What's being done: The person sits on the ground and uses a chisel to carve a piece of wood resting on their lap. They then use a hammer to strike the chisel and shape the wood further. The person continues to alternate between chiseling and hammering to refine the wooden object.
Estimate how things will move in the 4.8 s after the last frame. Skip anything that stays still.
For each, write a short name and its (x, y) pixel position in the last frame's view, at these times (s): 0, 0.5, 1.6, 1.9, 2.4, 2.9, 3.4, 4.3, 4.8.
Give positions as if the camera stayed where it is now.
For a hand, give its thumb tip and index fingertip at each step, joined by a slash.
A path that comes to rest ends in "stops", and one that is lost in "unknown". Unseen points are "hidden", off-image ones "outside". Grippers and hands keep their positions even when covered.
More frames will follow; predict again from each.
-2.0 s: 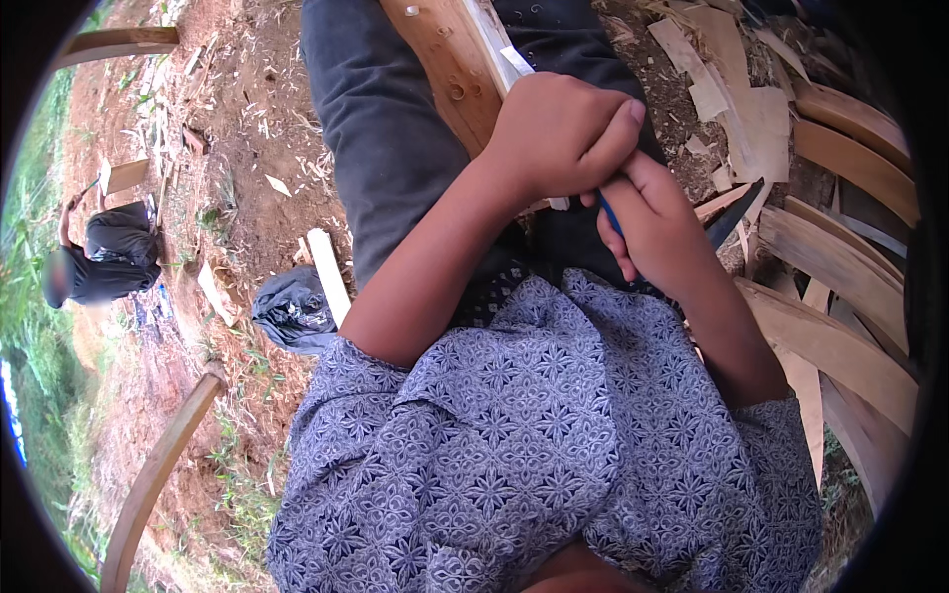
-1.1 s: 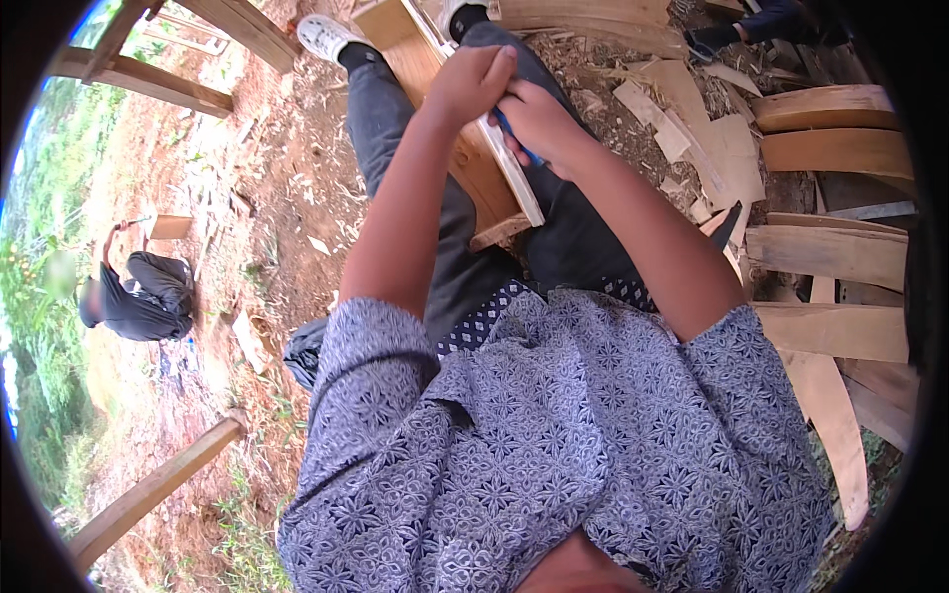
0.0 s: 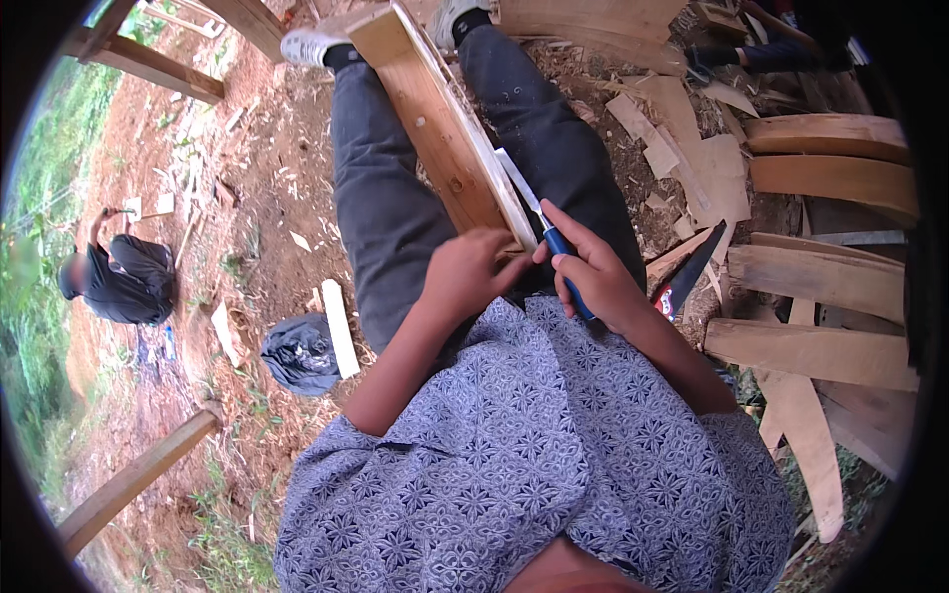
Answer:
blue-handled chisel: (547, 230) (550, 246) (564, 291) (573, 289) (528, 196) (551, 282) (543, 222) (574, 278) (535, 242)
long wooden drawer with curved front: (443, 133) (443, 158) stops
left hand: (517, 263)/(511, 241) (572, 212)/(543, 215) (595, 229)/(570, 236) (603, 227)/(576, 238) (556, 131)/(540, 141) (580, 211)/(560, 222) (568, 150)/(553, 161) (598, 204)/(578, 218) (561, 163)/(542, 178)
right hand: (558, 260)/(544, 207) (547, 250)/(535, 250) (556, 260)/(549, 257) (562, 262)/(554, 269) (511, 171)/(513, 185) (539, 249)/(538, 265) (527, 189)/(525, 204) (557, 251)/(554, 257) (518, 208)/(514, 218)

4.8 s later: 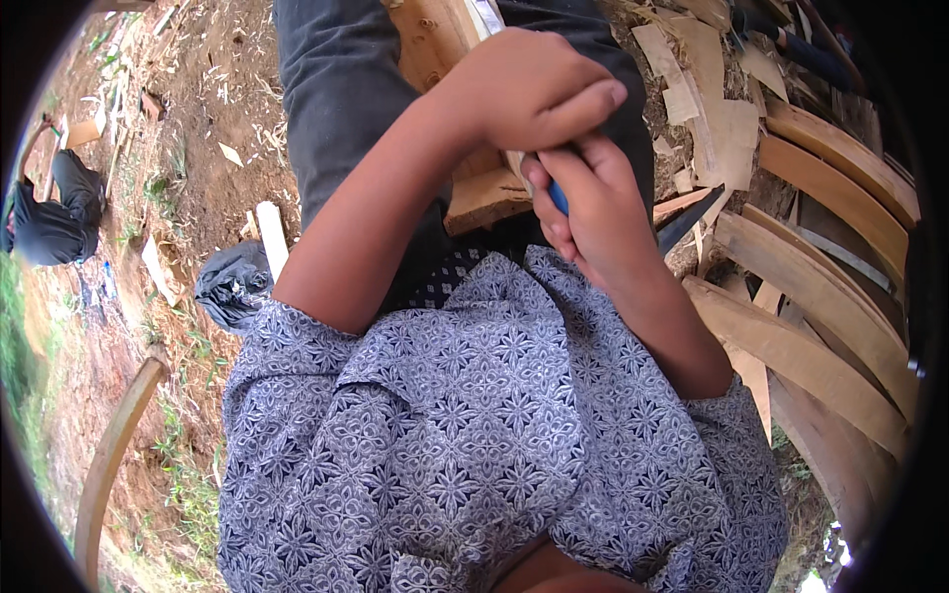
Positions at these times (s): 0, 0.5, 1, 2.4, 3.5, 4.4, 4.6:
blue-handled chisel: (553, 188) (579, 255) (573, 190) (555, 165) (561, 103) (595, 206) (593, 223)
left hand: (614, 97)/(570, 100) (635, 167)/(592, 173) (631, 92)/(576, 101) (610, 67)/(568, 80) (626, 19)/(581, 35) (656, 133)/(618, 139) (658, 154)/(622, 161)
right hand: (540, 140)/(529, 151) (570, 215)/(556, 226) (558, 138)/(544, 145) (541, 115)/(528, 126) (559, 70)/(536, 78) (594, 178)/(580, 185) (599, 197)/(583, 206)

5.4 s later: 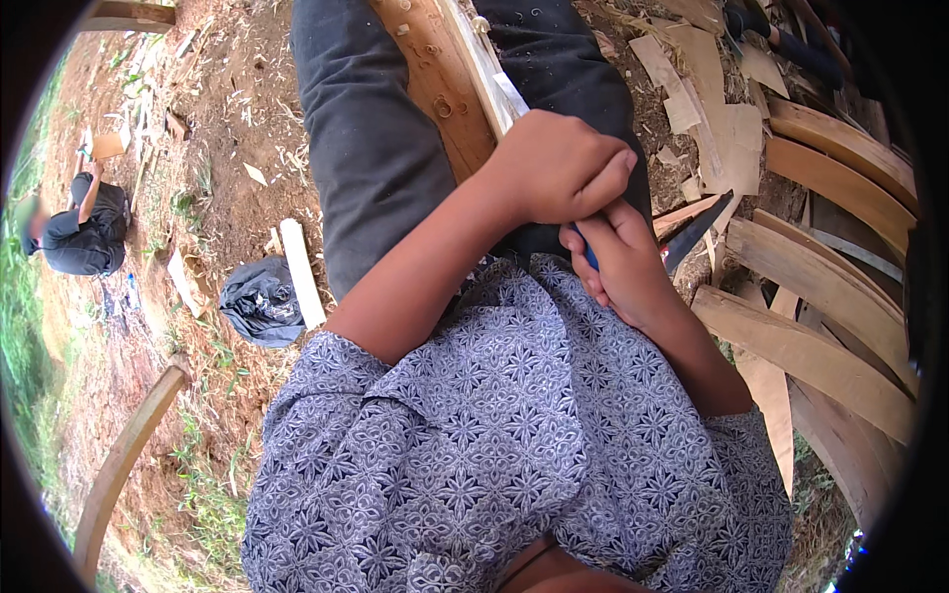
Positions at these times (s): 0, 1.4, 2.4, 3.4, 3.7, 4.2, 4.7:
blue-handled chisel: (583, 242) (601, 245) (554, 79) (602, 222) (543, 83) (589, 212) (589, 183)
left hand: (627, 163)/(593, 171) (652, 170)/(620, 180) outside/(574, 15) (659, 155)/(620, 164) (608, 5)/(577, 24) (647, 143)/(610, 151) (644, 111)/(608, 120)
right hand: (574, 202)/(566, 212) (600, 215)/(587, 229) (550, 54)/(535, 70) (601, 190)/(588, 200) (548, 58)/(529, 69) (590, 183)/(579, 189) (590, 154)/(575, 165)

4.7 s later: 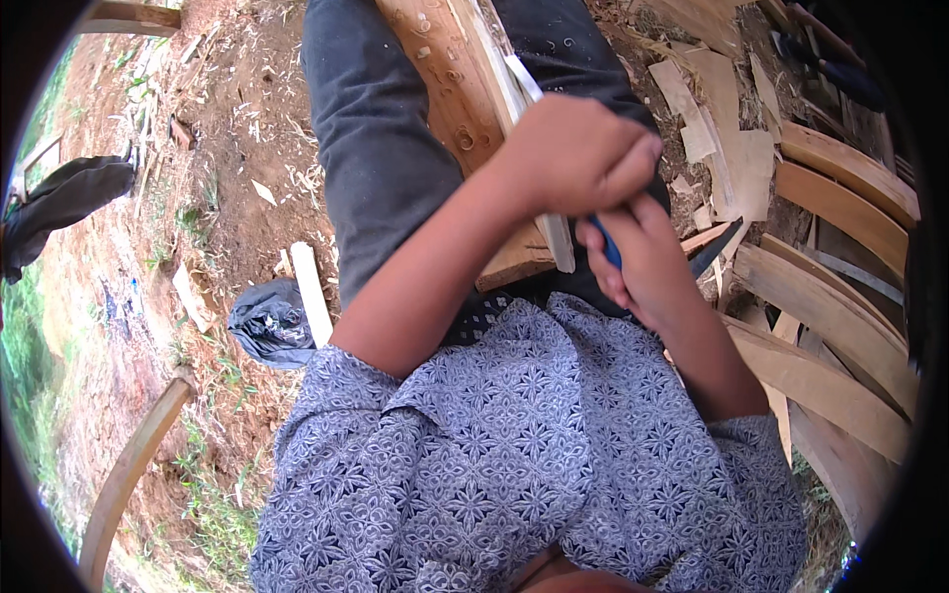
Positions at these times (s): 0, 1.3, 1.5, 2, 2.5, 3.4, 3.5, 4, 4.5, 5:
blue-handled chisel: (596, 222) (597, 188) (605, 240) (600, 213) (547, 96) (554, 157) (571, 178) (698, 168) hidden hidden
short wooden board with two end panels: (41, 156) (41, 156) (41, 156) (41, 156) (41, 156) (41, 156) (41, 156) (41, 156) (202, 213) (188, 237)
left hand: (651, 153)/(616, 158) (654, 116)/(614, 128) (659, 166)/(619, 176) (650, 139)/(612, 148) (615, 24)/(579, 43) (598, 95)/(576, 100) (601, 121)/(584, 119) (365, 290)/(349, 273) (201, 241)/(218, 227) (213, 222)/(217, 210)
right hand: (598, 195)/(583, 205) (602, 160)/(582, 164) (608, 211)/(593, 217) (597, 186)/(583, 190) (559, 83)/(539, 93) (573, 133)/(554, 136) (582, 149)/(562, 148) (708, 173)/(684, 165) (627, 212)/(622, 219) (681, 177)/(669, 172)

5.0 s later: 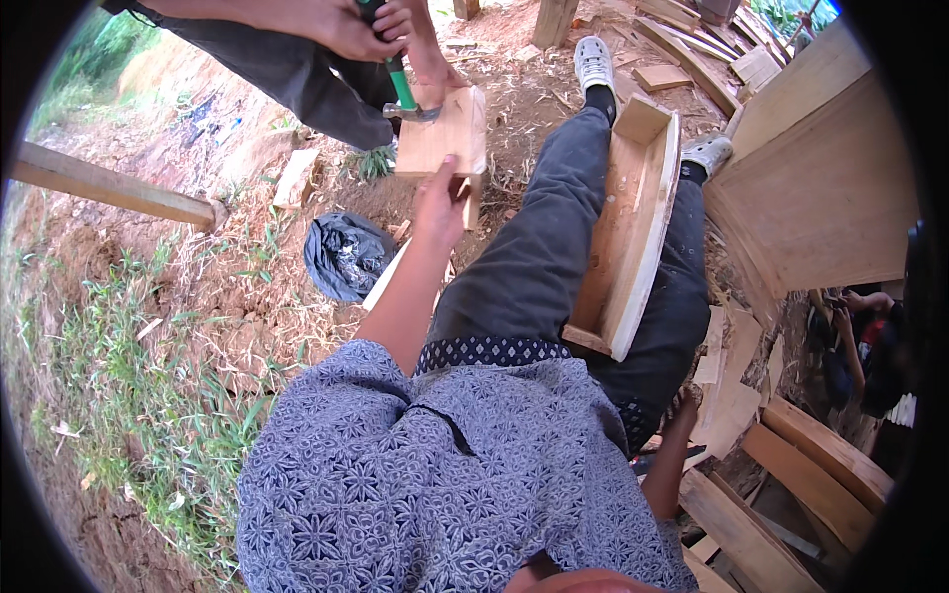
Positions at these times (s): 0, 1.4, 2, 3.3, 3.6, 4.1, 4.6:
green and black claw hammer: (394, 67) (482, 80) (502, 112) (617, 219) (657, 275) (645, 360) (634, 377)
short wooden board with two end panels: (445, 148) (474, 170) (488, 172) (524, 165) (598, 179) (586, 204) (596, 219)
left hand: (451, 160)/(455, 158) (495, 196)/(493, 193) (502, 196)/(494, 193) (577, 128)/(551, 135) (664, 160)/(635, 162) (603, 109)/(570, 86) (619, 108)/(582, 95)
right hand: (692, 390)/(685, 386) (503, 27)/(523, 35) (563, 63)/(603, 65) (656, 260)/(665, 256) (669, 336)/(676, 332) (653, 425)/(659, 416) (642, 427)/(646, 431)

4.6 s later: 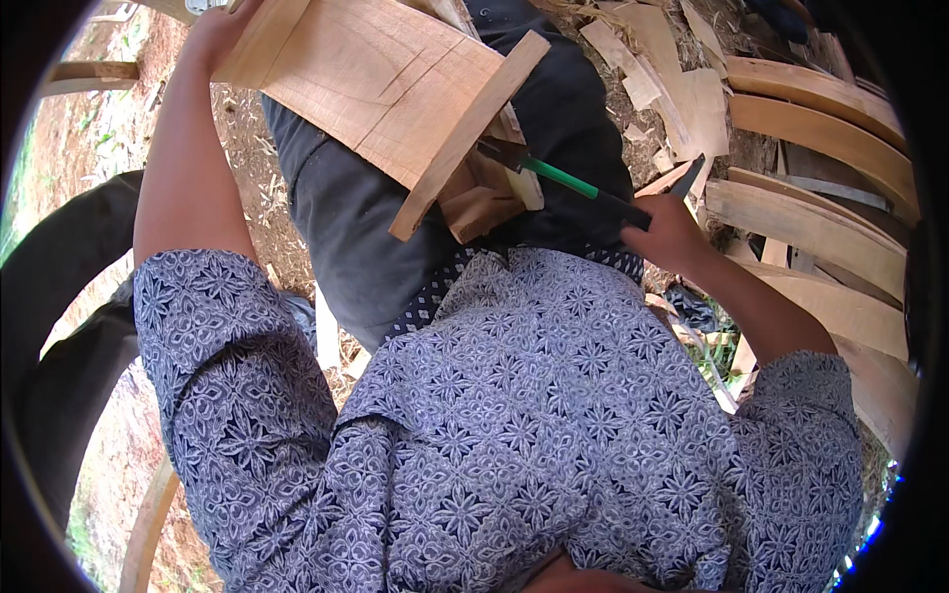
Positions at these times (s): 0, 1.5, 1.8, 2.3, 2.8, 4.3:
green and black claw hammer: (571, 182) (548, 138) (658, 116) (646, 176) (634, 199) outside
short wooden board with two end panels: (371, 86) (343, 77) (375, 84) (414, 107) (429, 115) (324, 48)
left hand: outside/(235, 21) outside outside/(373, 15) (411, 2)/(396, 14) outside/(400, 8) (268, 67)/(299, 71)
right hand: (625, 233)/(633, 227) (620, 193)/(632, 196) (744, 186)/(755, 189) (709, 221)/(719, 221) (676, 221)/(685, 213) outside

